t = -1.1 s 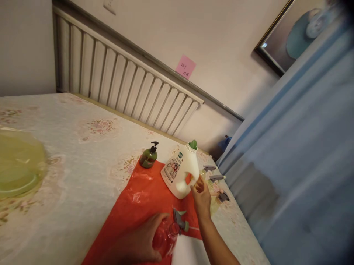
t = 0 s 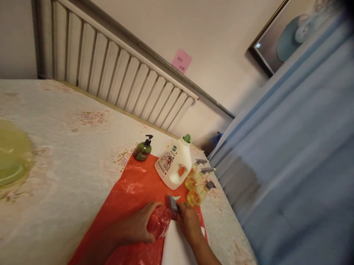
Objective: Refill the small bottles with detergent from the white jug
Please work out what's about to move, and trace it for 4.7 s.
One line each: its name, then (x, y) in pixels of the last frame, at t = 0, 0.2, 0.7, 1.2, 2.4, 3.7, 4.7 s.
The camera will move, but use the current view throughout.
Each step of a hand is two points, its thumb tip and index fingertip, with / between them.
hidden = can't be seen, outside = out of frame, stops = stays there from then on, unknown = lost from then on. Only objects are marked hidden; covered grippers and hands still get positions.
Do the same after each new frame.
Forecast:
gray trigger spray head: (174, 205) (193, 188) (202, 186) (177, 204) (170, 205) stops
left hand: (150, 238)/(163, 205) (150, 239)/(163, 205) (151, 239)/(162, 204) (151, 238)/(163, 204) (170, 228)/(172, 202) unknown
right hand: (180, 213)/(174, 206) (189, 197)/(188, 189) (198, 196)/(196, 187) (170, 215)/(170, 204) (166, 216)/(168, 210) stops

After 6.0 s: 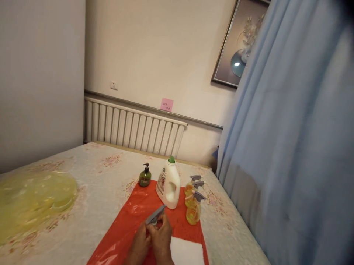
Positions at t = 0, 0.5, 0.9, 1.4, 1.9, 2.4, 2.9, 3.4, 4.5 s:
gray trigger spray head: (155, 216) (155, 216) (155, 216) (155, 216) (155, 216) (155, 216) (155, 217) (158, 220) (165, 222)
left hand: (157, 228)/(158, 221) (155, 230)/(158, 220) (155, 229)/(156, 218) (154, 230)/(157, 218) (154, 230)/(156, 219) (153, 231)/(156, 218) (153, 231)/(156, 220) (150, 243)/(153, 218) (145, 249)/(154, 220)
right hand: (153, 224)/(155, 219) (153, 224)/(154, 220) (154, 225)/(151, 222) (153, 227)/(152, 221) (152, 227)/(153, 221) (153, 227)/(154, 224) (152, 226)/(154, 224) (161, 233)/(161, 227) (174, 180)/(177, 180)

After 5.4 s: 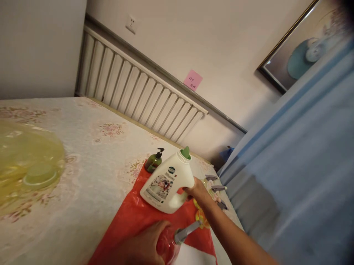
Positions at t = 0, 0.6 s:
white detergent jug: (169, 183) (157, 188)
right hand: (185, 189)/(184, 183) (177, 196)/(174, 184)

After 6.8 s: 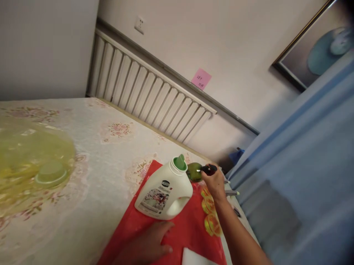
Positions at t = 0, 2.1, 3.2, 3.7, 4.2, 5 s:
white detergent jug: (164, 191) (164, 191) (164, 191) (164, 191) (165, 191) (166, 159)
dark green round bottle: (194, 172) hidden (176, 246) (176, 245) (176, 246) (175, 248)
black pump head: (209, 170) (205, 234) hidden (189, 219) stops
right hand: (203, 170)/(205, 166) (195, 239)/(195, 228) unknown

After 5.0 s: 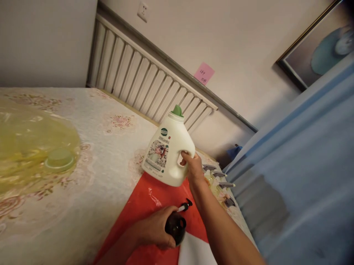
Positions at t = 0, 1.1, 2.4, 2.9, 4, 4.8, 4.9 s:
white detergent jug: (169, 149) (244, 258) outside outside outside stops
left hand: (171, 251)/(180, 216) (170, 248)/(180, 215) (170, 239)/(181, 217) stops
right hand: (182, 153)/(183, 154) (262, 244)/(248, 221) outside/(242, 241) outside/(239, 238) (260, 256)/(239, 231) (260, 254)/(239, 228) (261, 254)/(238, 227)

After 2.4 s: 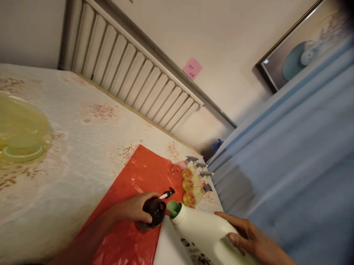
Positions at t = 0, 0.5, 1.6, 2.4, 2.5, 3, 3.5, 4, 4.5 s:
right hand: (227, 235)/(211, 217) (224, 232)/(210, 215) (223, 225)/(210, 209) (223, 223)/(210, 206) (223, 223)/(209, 206) (222, 221)/(209, 204) stops

